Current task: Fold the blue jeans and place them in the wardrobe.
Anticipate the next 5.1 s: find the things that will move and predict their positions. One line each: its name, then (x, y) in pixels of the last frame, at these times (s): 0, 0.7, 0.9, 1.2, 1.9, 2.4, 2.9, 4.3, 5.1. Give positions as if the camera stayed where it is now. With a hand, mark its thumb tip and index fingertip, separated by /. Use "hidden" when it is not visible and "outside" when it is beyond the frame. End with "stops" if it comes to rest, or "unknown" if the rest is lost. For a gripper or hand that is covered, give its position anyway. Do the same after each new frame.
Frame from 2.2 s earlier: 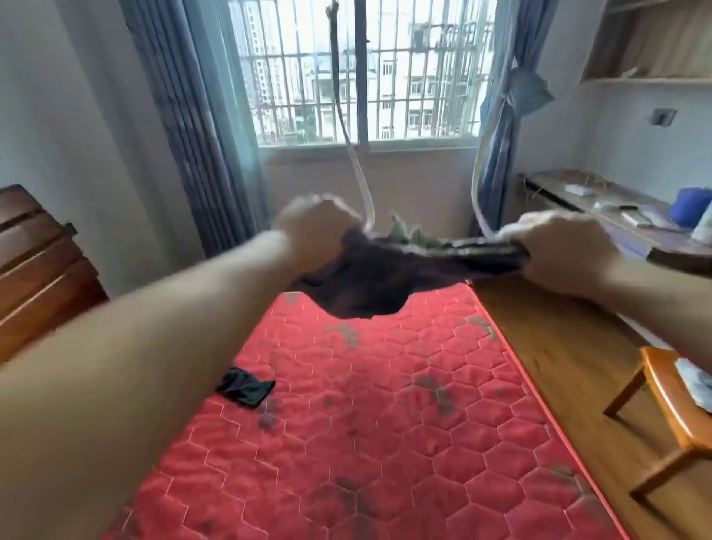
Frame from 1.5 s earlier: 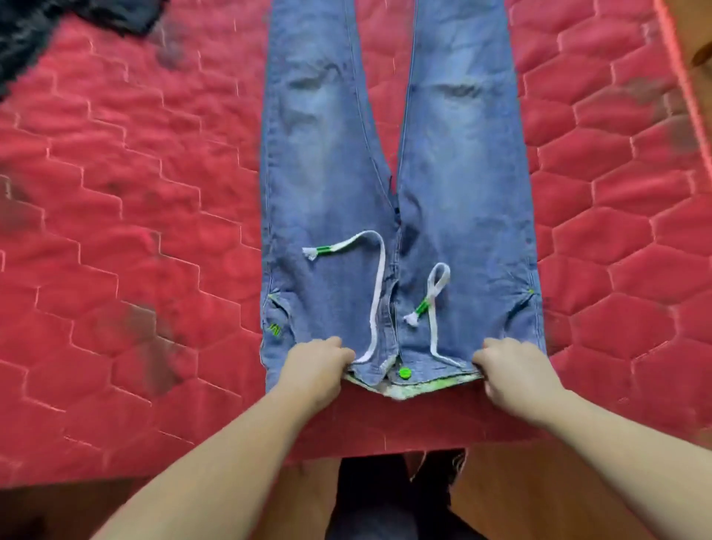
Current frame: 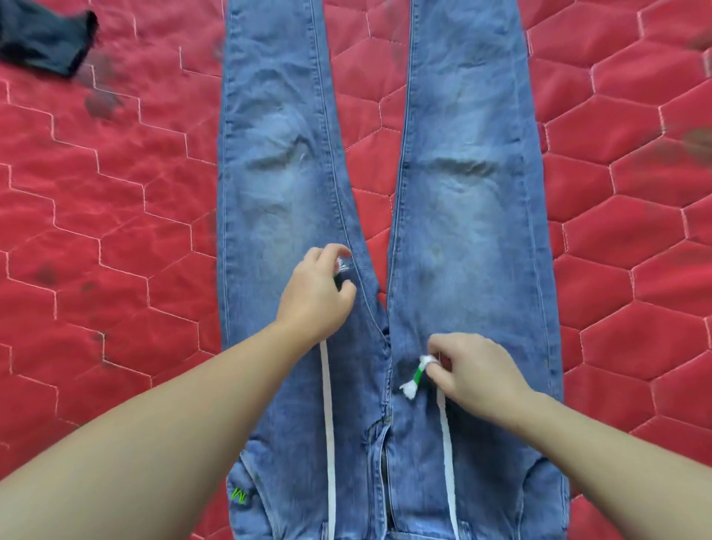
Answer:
blue jeans: (395, 334) (395, 334) (395, 334) (456, 147) (403, 308) (394, 352) (386, 327) (412, 316) (380, 320)
left hand: (344, 280)/(348, 257) (431, 154)/(433, 114) (423, 165)/(434, 117) (423, 161)/(435, 113) (414, 221)/(410, 199) (461, 289)/(465, 286) (447, 488)/(451, 485) (433, 226)/(439, 213) (428, 237)/(429, 200)
right hand: (423, 357)/(442, 363) (492, 58)/(496, 54) outside outside (501, 245)/(492, 232) (539, 344)/(525, 318) outside (543, 210)/(525, 211) (458, 254)/(458, 216)

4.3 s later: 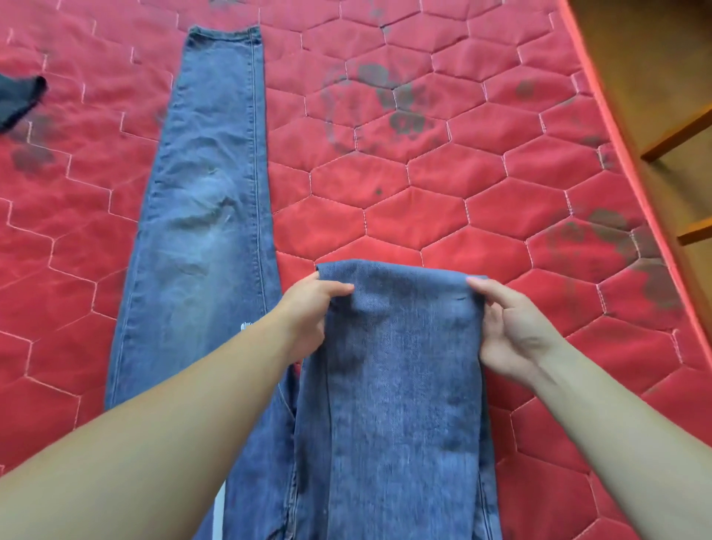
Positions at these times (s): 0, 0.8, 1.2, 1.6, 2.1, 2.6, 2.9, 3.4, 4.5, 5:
blue jeans: (345, 390) (315, 393) (315, 393) (315, 393) (262, 294) (309, 366) (280, 392) (297, 473) (288, 517) (288, 517)
left hand: (352, 293)/(362, 280) (350, 305)/(353, 266) (220, 253)/(221, 230) (201, 222)/(204, 194) (198, 223)/(201, 191) (141, 239)/(120, 214) (74, 219)/(113, 240) (131, 446)/(153, 434) outside outside
right hand: (457, 282)/(439, 282) (382, 323)/(383, 284) (257, 288)/(267, 248) (219, 136)/(243, 100) (199, 43)/(197, 48) (243, 232)/(233, 225) (190, 217)/(149, 209) (222, 491)/(201, 478) outside outside

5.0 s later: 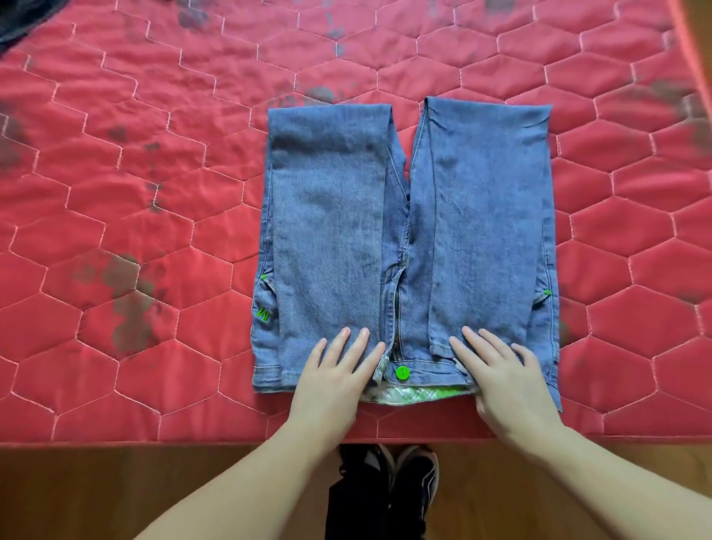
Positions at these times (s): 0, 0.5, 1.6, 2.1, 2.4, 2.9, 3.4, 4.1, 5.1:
blue jeans: (407, 251) (413, 301) (407, 230) (409, 230) (396, 204) (334, 217) (334, 215) (327, 219) (341, 230)
left hand: (347, 391)/(380, 341) (339, 384)/(355, 396) (392, 244)/(388, 206) (452, 293)/(456, 254) (439, 207)/(446, 208) (292, 245)/(290, 248) (289, 243)/(293, 240) (270, 243)/(287, 246) (269, 234)/(256, 269)
right hand: (482, 395)/(460, 350) (511, 398)/(509, 401) (457, 249)/(477, 218) (538, 261)/(548, 271) (479, 195)/(493, 196) (276, 312)/(276, 277) (396, 238)/(390, 250) (380, 250)/(386, 271) (284, 126)/(313, 146)

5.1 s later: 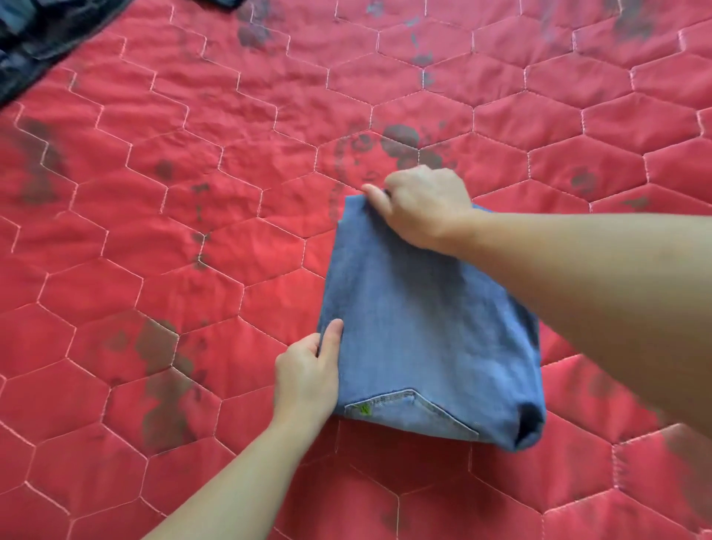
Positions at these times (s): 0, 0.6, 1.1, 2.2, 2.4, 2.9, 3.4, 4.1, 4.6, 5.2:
blue jeans: (428, 323) (427, 317) (435, 376) hidden hidden hidden hidden hidden hidden hidden
left hand: (336, 319)/(318, 366) (347, 313)/(318, 321) (386, 360)/(388, 378) unknown
right hand: (365, 184)/(396, 208) (478, 278)/(531, 272) (468, 351)/(453, 366) unknown

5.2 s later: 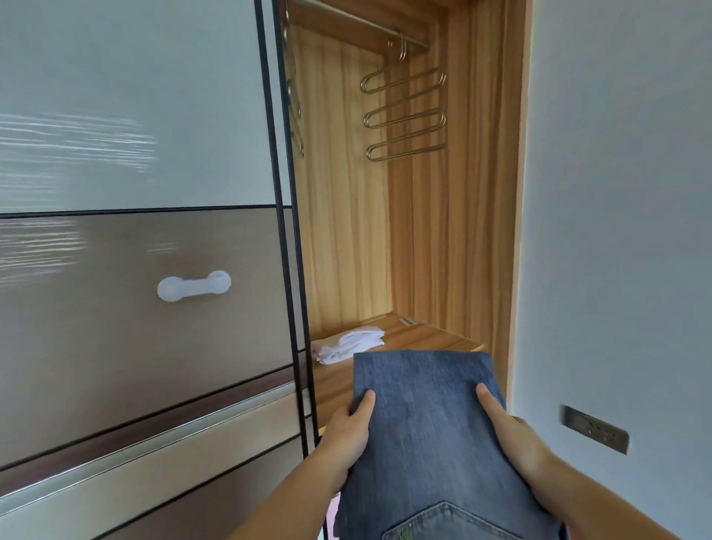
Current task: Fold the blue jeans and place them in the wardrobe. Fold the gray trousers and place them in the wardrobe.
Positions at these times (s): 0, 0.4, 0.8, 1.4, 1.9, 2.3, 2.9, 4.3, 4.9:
blue jeans: (434, 448) (422, 378) (392, 345) (349, 341) (349, 339) (345, 335) (345, 335) hidden hidden
left hand: (369, 385)/(371, 396) (380, 355)/(385, 363) (358, 332)/(358, 334) (322, 341)/(320, 344) (325, 337)/(314, 335) (355, 328)/(350, 315) (382, 325)/(384, 312) unknown
right hand: (477, 384)/(467, 411) (444, 345)/(444, 359) (404, 324)/(403, 333) (357, 322)/(360, 329) (357, 322)/(361, 324) (370, 320)/(367, 310) (419, 325)/(422, 306) unknown

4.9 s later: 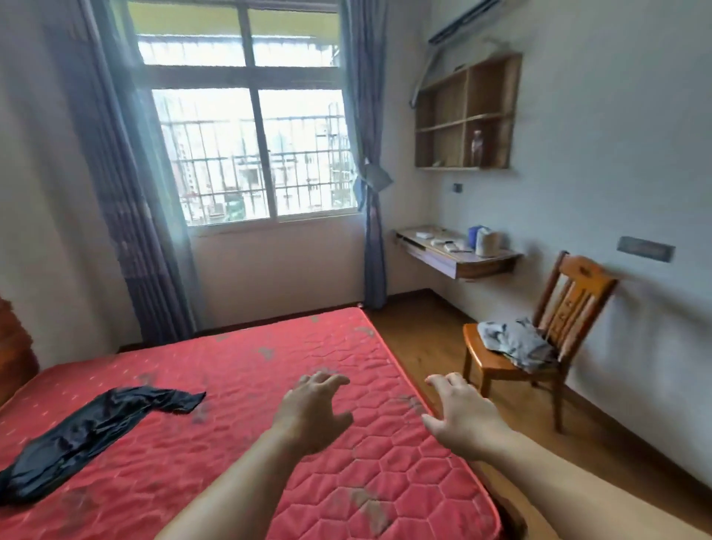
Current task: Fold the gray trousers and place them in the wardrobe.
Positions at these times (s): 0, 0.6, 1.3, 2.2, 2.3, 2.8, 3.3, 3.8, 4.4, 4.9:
gray trousers: (516, 343) (516, 343) (516, 343) (523, 341) (522, 346) (510, 315) (518, 269) (542, 279) (524, 299) (450, 305)
left hand: (352, 408)/(352, 372) (523, 333)/(520, 313) (561, 305)/(555, 294) (514, 337)/(504, 338) (511, 338)/(500, 341) (498, 300)/(497, 313) (523, 240)/(517, 238) (536, 224)/(540, 239) (599, 248)/(557, 239) (488, 277)/(475, 259)
right hand: (416, 410)/(424, 376) (571, 341)/(578, 324) (605, 307)/(604, 296) (530, 339)/(542, 338) (530, 345)/(539, 346) (511, 301)/(506, 304) (532, 244)/(517, 231) (546, 231)/(548, 228) (520, 240)/(526, 244) unknown

